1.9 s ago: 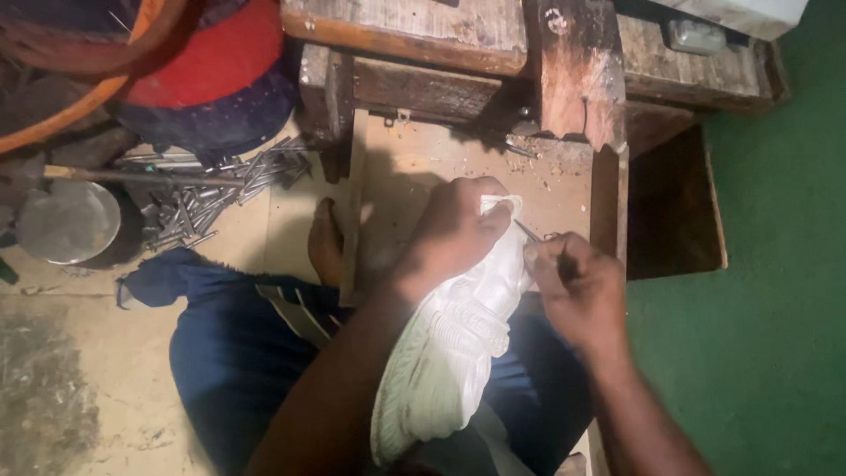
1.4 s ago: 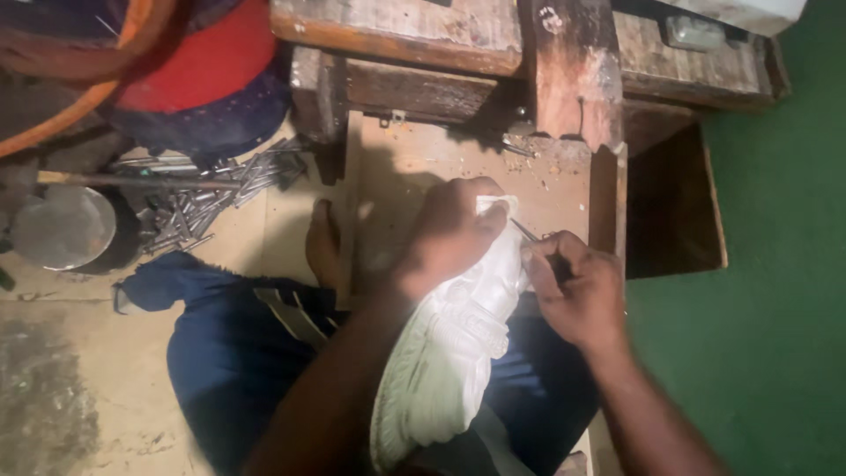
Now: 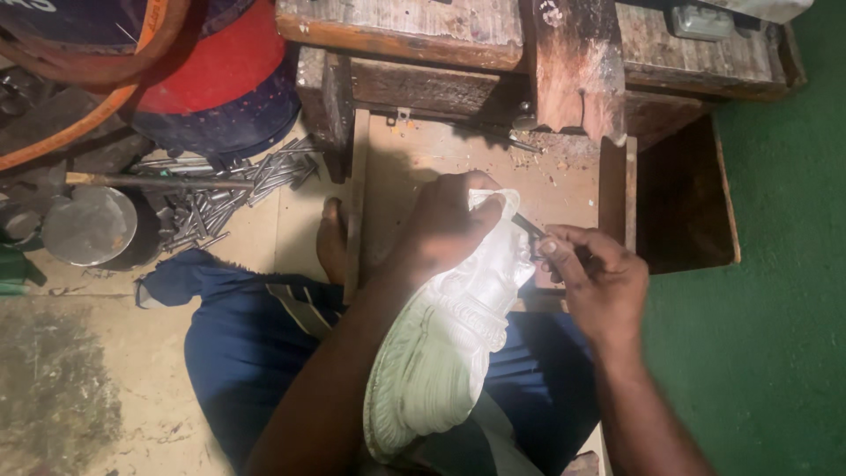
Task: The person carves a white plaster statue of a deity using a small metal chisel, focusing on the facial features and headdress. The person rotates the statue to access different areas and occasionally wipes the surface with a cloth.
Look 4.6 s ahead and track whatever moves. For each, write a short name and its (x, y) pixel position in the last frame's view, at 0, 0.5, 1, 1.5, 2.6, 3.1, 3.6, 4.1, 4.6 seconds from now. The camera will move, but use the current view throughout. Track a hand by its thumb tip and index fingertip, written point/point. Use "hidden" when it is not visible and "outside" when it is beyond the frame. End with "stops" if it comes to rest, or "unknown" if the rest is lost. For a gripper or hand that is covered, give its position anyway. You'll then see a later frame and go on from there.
right hand: (550, 244)/(552, 230) (534, 256)/(533, 241) stops

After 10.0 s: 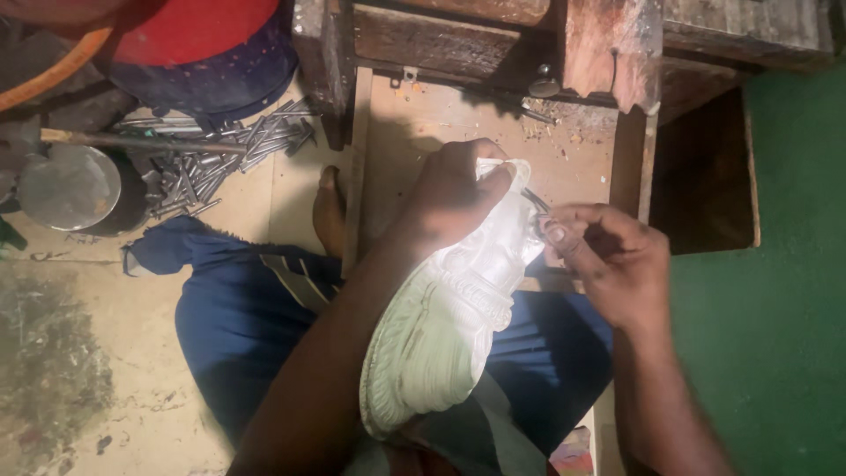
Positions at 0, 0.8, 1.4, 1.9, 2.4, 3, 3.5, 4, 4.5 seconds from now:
white deity head statue: (447, 303) (449, 314) (451, 313) (453, 302) (441, 287) (528, 260) (687, 257) (693, 267) (595, 251)
thin metal chisel: (566, 227) (573, 229) (590, 233) (624, 242) (612, 264) (677, 338) stops
left hand: (506, 171)/(501, 161) (515, 177)/(514, 170) (519, 176)/(516, 168) (518, 171)/(513, 163) (450, 107)/(444, 101) (419, 157)/(415, 128) (484, 180)/(464, 133) (544, 145)/(537, 126) (464, 116)/(473, 89)
right hand: (557, 233)/(558, 217) (544, 230)/(540, 218) (555, 221)/(551, 213) (591, 193)/(593, 182) (575, 217)/(584, 219) (638, 308)/(606, 295) (783, 318)/(770, 295) (757, 361)/(751, 327) (672, 345)/(677, 321)

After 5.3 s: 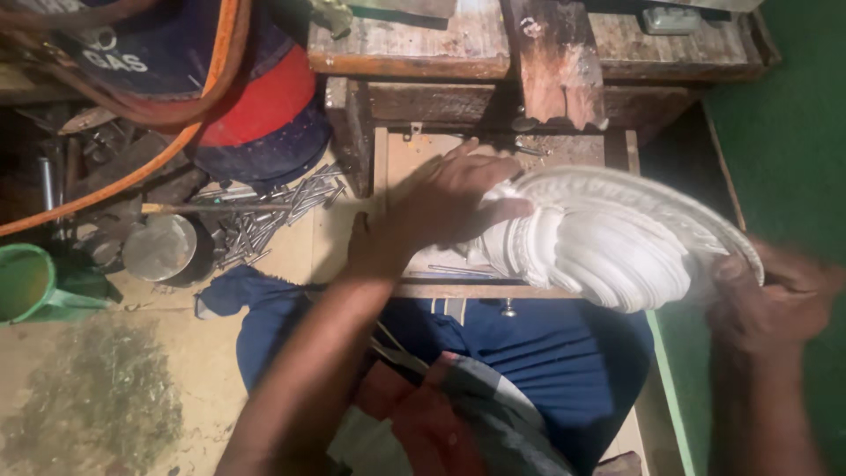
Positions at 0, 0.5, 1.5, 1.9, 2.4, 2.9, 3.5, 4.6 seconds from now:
white deity head statue: (595, 238) (538, 172) (432, 146) (434, 137) (429, 135) (454, 112) (463, 101) (460, 119)
left hand: (529, 210)/(517, 180) (440, 216)/(435, 218) (364, 179)/(390, 203) (356, 163)/(399, 188) (349, 158)/(400, 155) (363, 136)/(416, 136) (387, 134)/(428, 141) (385, 169)/(419, 178)
right hand: (727, 257)/(725, 244) (732, 138)/(734, 107) (534, 239)/(518, 232) (530, 236)/(519, 206) (529, 237)/(521, 199) (546, 226)/(538, 190) (562, 227)/(553, 193) (567, 228)/(558, 194)

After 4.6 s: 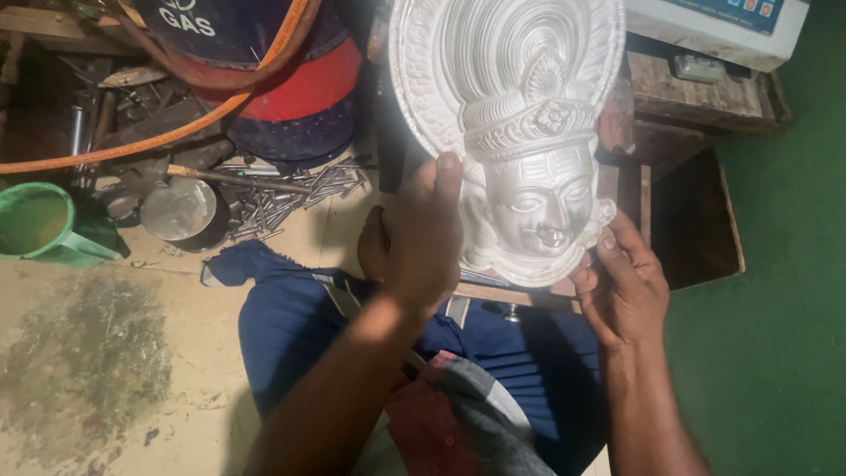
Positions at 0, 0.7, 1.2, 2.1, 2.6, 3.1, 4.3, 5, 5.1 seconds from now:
white deity head statue: (522, 122) (507, 129) (520, 148) (491, 231) (484, 226) (496, 223) (484, 219) stops
thin metal chisel: (651, 269) (651, 269) (651, 269) (651, 269) (651, 269) (621, 206) (575, 262) stops
left hand: (451, 155)/(475, 171) (450, 170)/(468, 196) (450, 199)/(457, 204) (455, 246)/(461, 257) (460, 244)/(422, 209) (485, 245)/(478, 206) (538, 292)/(535, 250) stops
right hand: (603, 239)/(596, 207) (595, 241)/(583, 211) (612, 264)/(604, 234) (563, 283)/(557, 269) (548, 279)/(545, 269) (584, 254)/(587, 235) (558, 315)/(550, 293) stops

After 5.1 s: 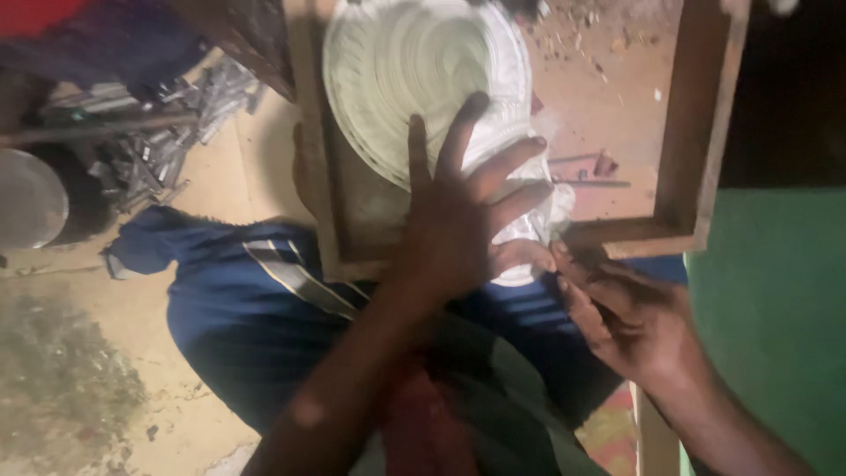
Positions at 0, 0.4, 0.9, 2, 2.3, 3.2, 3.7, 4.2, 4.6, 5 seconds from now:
white deity head statue: (449, 134) (447, 136) (447, 132) (452, 140) (446, 138) (452, 137) (451, 136) (461, 144) (459, 137) (469, 136)
thin metal chisel: (613, 328) (615, 325) (614, 331) (607, 330) (604, 329) (609, 333) (616, 337) (629, 339) (629, 341) (690, 341)
left hand: (538, 266)/(538, 193) (533, 262)/(540, 196) (541, 274)/(538, 195) (532, 271)/(543, 201) (534, 272)/(544, 203) (533, 271)/(544, 198) (530, 267)/(546, 200) (537, 266)/(546, 198) (537, 268)/(548, 199) (557, 259)/(551, 180)
right hand: (567, 289)/(562, 254) (575, 288)/(574, 250) (567, 282)/(561, 251) (573, 291)/(563, 263) (577, 295)/(568, 276) (577, 295)/(565, 267) (572, 293)/(558, 264) (581, 290)/(568, 266) (582, 295)/(567, 266) (643, 258)/(638, 226)

